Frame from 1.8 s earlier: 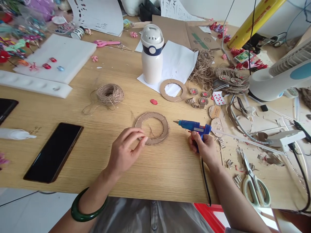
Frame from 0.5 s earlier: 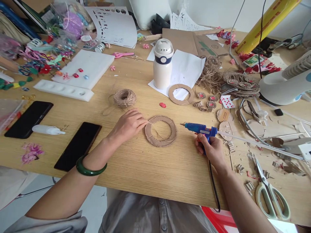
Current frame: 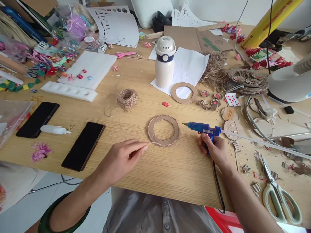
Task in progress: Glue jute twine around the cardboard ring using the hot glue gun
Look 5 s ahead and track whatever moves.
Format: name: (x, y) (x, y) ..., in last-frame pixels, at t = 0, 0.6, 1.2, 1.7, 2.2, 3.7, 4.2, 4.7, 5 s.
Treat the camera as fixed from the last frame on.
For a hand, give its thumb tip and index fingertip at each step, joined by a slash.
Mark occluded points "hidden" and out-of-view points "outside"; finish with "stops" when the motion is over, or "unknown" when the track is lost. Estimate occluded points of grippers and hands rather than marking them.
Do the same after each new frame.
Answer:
blue hot glue gun: (205, 129) (205, 130) (205, 129) (206, 131) (206, 134) (201, 142) (202, 139) (200, 143) (200, 143)
loose jute twine strand: (127, 134) (134, 128) (131, 137) stops
left hand: (146, 148)/(151, 149) (155, 143)/(156, 138) (145, 129)/(144, 117) (171, 142)/(172, 139) (173, 139)/(174, 136) stops
right hand: (200, 132)/(201, 143) (200, 132)/(201, 144) (200, 132)/(201, 143) (201, 134)/(201, 147) (202, 138)/(207, 150) (198, 144)/(200, 150) (199, 143)/(200, 147) (198, 145)/(201, 152) (197, 146)/(200, 152)

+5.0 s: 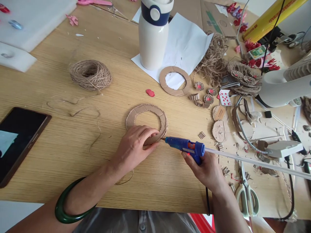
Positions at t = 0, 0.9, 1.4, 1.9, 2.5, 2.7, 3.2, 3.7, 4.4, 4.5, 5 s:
blue hot glue gun: (187, 146) (191, 142) (193, 140) (193, 142) (189, 144) (188, 146) (189, 145) (188, 147) (197, 143) (197, 142) (192, 142)
left hand: (157, 140)/(159, 134) (157, 140)/(158, 134) (158, 140)/(159, 134) (157, 142)/(159, 134) (157, 140)/(159, 134) (158, 140)/(160, 134) (157, 143)/(159, 134) (149, 143)/(149, 141) stops
right hand: (184, 150)/(186, 156) (186, 147)/(188, 156) (187, 146)/(194, 159) (187, 148)/(194, 161) (185, 150)/(189, 160) (185, 151)/(186, 157) (184, 149)/(187, 157) (184, 151)/(185, 152) (190, 149)/(192, 156) (190, 148)/(192, 157) (186, 148)/(190, 159)

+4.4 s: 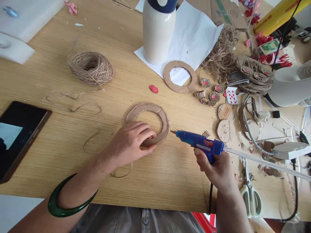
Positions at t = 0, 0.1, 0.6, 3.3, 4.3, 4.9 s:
blue hot glue gun: (202, 142) (202, 142) (196, 142) (203, 130) stops
loose jute twine strand: (98, 131) (98, 131) (98, 131) (98, 131) (98, 131) (97, 117)
left hand: (152, 140)/(153, 139) (153, 140)/(153, 139) (152, 140)/(152, 139) (197, 212)/(185, 212) (137, 152)/(131, 150) (123, 141)/(124, 140)
right hand: (194, 149)/(196, 156) (194, 148)/(196, 157) (190, 148)/(194, 159) (197, 132)/(197, 146) stops

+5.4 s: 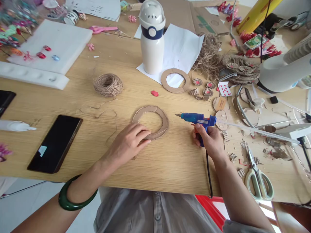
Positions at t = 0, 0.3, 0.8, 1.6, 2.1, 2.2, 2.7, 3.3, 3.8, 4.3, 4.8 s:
blue hot glue gun: (200, 120) (195, 124) (189, 127) (188, 130) (187, 131) (186, 129) (186, 132) (184, 129) (186, 133) (185, 133) (186, 136)
left hand: (149, 138)/(151, 133) (160, 137)/(157, 132) (159, 130)/(158, 132) (161, 135)/(159, 133) stops
right hand: (194, 122)/(196, 136) (190, 127)/(194, 142) (185, 131)/(191, 145) (182, 135)/(184, 138) (182, 135)/(183, 134) (181, 134)/(182, 133) (181, 135)/(182, 136) (180, 133)/(181, 133) (182, 137)/(183, 138) (183, 139)/(184, 140) (183, 140)/(185, 144)

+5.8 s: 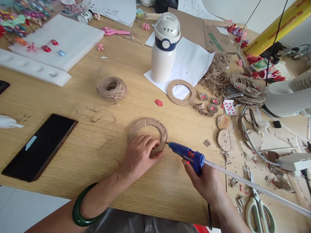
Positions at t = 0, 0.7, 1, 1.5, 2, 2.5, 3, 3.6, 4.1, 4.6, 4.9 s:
blue hot glue gun: (188, 154) (187, 158) (196, 150) (196, 145) (197, 144) (195, 144) (187, 147) (189, 146) (188, 145) (191, 147) (189, 148)
left hand: (161, 148)/(159, 146) (162, 149)/(159, 147) (163, 150)/(160, 145) (147, 146)/(149, 146) (142, 146)/(143, 149) (151, 160)/(152, 163) (156, 162)/(158, 165) (157, 163)/(156, 167) (156, 157)/(151, 159) (154, 154)/(153, 156) (154, 154)/(153, 155)
right hand: (185, 160)/(185, 161) (185, 163)/(186, 165) (191, 155)/(194, 164) (190, 151)/(194, 163) (190, 149)/(192, 161) (189, 150)/(193, 162) (182, 152)/(182, 160) (182, 151)/(189, 166) (181, 151)/(191, 168) (185, 152)/(191, 166) (184, 154)/(191, 167)

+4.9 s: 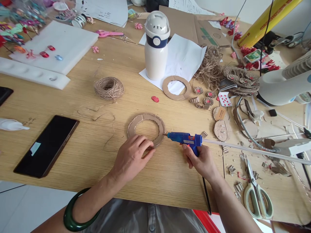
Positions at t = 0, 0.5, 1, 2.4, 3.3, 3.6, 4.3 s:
left hand: (153, 147)/(153, 148) (152, 146)/(152, 148) (151, 149)/(154, 139) (162, 145)/(163, 136) (163, 142)/(163, 136) stops
right hand: (182, 144)/(189, 157) (183, 145)/(191, 159) (186, 142)/(191, 158) (185, 143)/(186, 150) (182, 145)/(183, 150) stops

